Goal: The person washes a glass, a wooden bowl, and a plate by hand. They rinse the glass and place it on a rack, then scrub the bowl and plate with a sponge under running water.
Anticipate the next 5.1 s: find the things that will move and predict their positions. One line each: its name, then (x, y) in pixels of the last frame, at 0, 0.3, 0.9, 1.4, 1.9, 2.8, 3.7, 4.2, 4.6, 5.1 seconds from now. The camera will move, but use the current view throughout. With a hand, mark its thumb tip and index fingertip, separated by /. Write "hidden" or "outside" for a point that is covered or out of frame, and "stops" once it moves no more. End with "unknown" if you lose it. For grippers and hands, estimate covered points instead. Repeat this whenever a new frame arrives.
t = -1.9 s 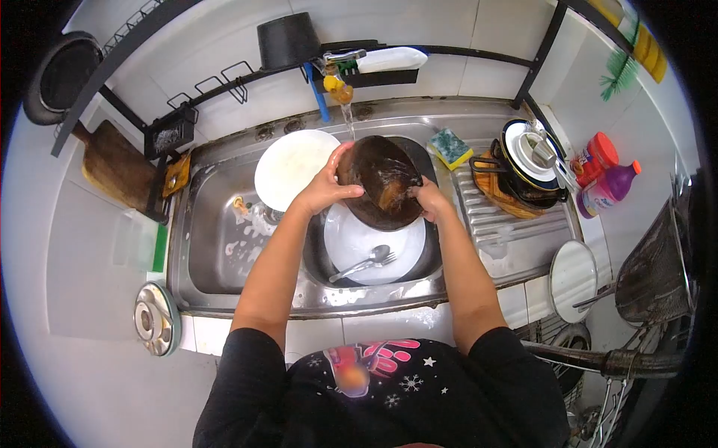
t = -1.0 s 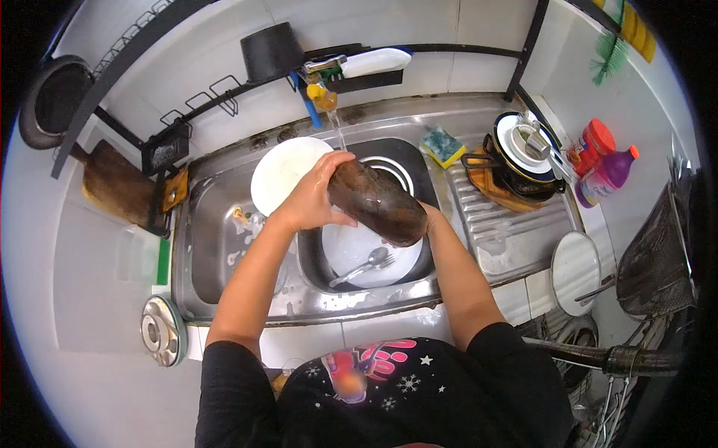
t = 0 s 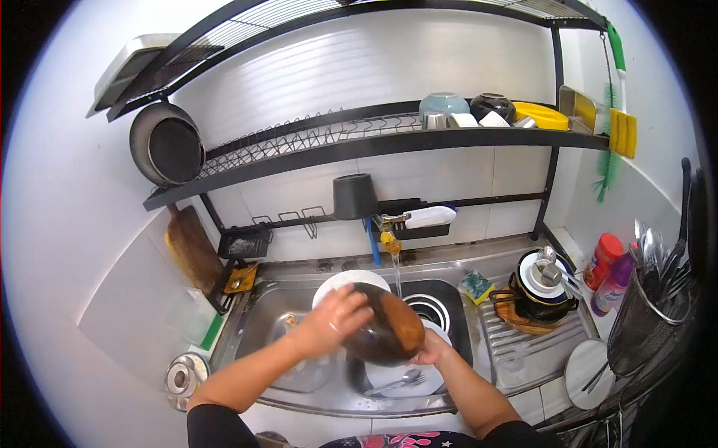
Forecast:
dark wooden bowl: (381, 325) (272, 304) outside hidden hidden hidden hidden hidden hidden hidden
large white plate: (408, 370) (408, 370) (408, 370) (408, 370) (408, 370) (418, 352) (412, 336) (404, 334) (394, 336) (404, 343)
yellow and green sponge: (477, 287) (477, 287) (477, 287) (477, 287) (477, 287) (433, 326) (414, 288) (416, 296) (427, 304) (413, 312)
left hand: (348, 327)/(368, 309) (245, 296)/(253, 275) outside (249, 14)/outside (370, 329)/(390, 316) (396, 345)/(393, 331) (388, 338)/(383, 322) (368, 326)/(365, 320) (349, 329)/(349, 324) (360, 335)/(364, 332)
right hand: (409, 327)/(392, 333) (406, 340)/(400, 344) (407, 341)/(401, 345) (404, 342)/(402, 347) (444, 302)/(450, 291) (429, 320)/(439, 312) (407, 290)/(418, 280) (401, 306)/(417, 284) (420, 315)/(428, 292) (407, 322)/(416, 299)

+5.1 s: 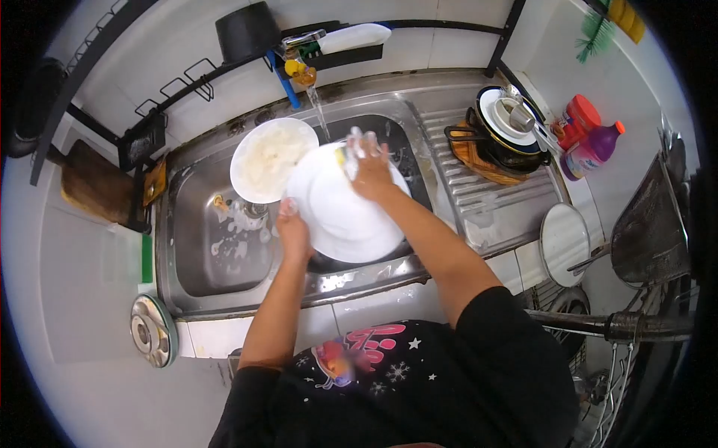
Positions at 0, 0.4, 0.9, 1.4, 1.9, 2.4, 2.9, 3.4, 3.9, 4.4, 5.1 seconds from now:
large white plate: (346, 202) (342, 187) (377, 191) (354, 184) (345, 190) (351, 175) (358, 172) (337, 165) (347, 158) (335, 164) (330, 170)
yellow and green sponge: (349, 159) (366, 187) (378, 173) (389, 159) (400, 145) (435, 121) stops
left hand: (289, 202)/(293, 195) (296, 208)/(283, 191) (339, 206)/(333, 197) (308, 196)/(301, 192) (299, 202)/(290, 195) (292, 178)/(296, 178) (297, 174)/(307, 171) (283, 168)/(291, 166) (288, 165)/(296, 160) (280, 173)/(278, 170) (372, 138)/(353, 114)
right hand: (344, 172)/(350, 142) (374, 199)/(361, 181) (389, 152)/(361, 145) (421, 151)/(389, 143) (396, 153)/(380, 150) (421, 123)/(436, 107) (340, 165)/(338, 137) (317, 131)/(323, 106) (303, 146)/(308, 118) (389, 133)/(382, 135) (388, 145)/(374, 148)

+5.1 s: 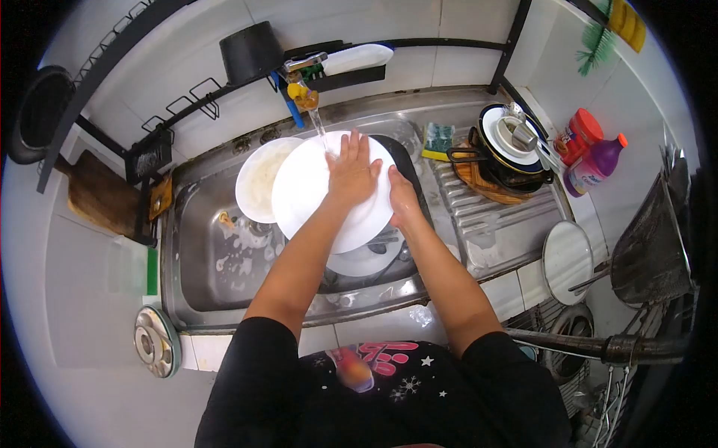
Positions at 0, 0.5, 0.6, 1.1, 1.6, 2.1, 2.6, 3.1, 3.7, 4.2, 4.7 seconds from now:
large white plate: (333, 192) (349, 177) (348, 179) (330, 183) (326, 203) (312, 199) (329, 193) (341, 168) (327, 192) (335, 204) (357, 239)
left hand: (374, 160)/(356, 136) (369, 224)/(371, 195) (344, 207)/(340, 179) (342, 248)/(357, 210) (287, 218)/(284, 208) (264, 162)/(268, 171) (357, 149)/(349, 131) (286, 162)/(295, 160) (281, 201)/(281, 194) (304, 237)/(299, 228) (312, 280)/(313, 269)
right hand: (391, 168)/(377, 170) (409, 159)/(390, 161) (406, 161)/(387, 164) (392, 167)/(371, 170) (363, 175)/(350, 182) (370, 166)/(354, 171) (385, 165)/(375, 168) (400, 151)/(388, 153) (380, 154)/(372, 158) (387, 164)/(368, 178) (402, 181)/(388, 192)

